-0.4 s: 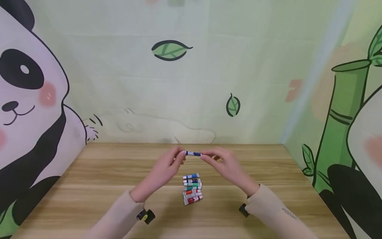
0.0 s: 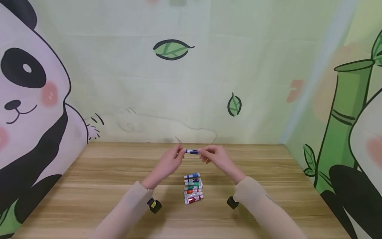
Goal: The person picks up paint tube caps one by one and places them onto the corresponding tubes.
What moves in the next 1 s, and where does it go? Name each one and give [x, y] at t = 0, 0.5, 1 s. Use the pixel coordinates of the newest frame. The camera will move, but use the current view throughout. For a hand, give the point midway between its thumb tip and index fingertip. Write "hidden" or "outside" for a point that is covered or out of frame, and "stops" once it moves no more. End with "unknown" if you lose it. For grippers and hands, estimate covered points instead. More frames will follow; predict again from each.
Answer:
dark blue paint tube: [192, 151] [191, 160] [191, 169]
left hand: [184, 150] [183, 157] [183, 165]
right hand: [196, 149] [195, 156] [193, 165]

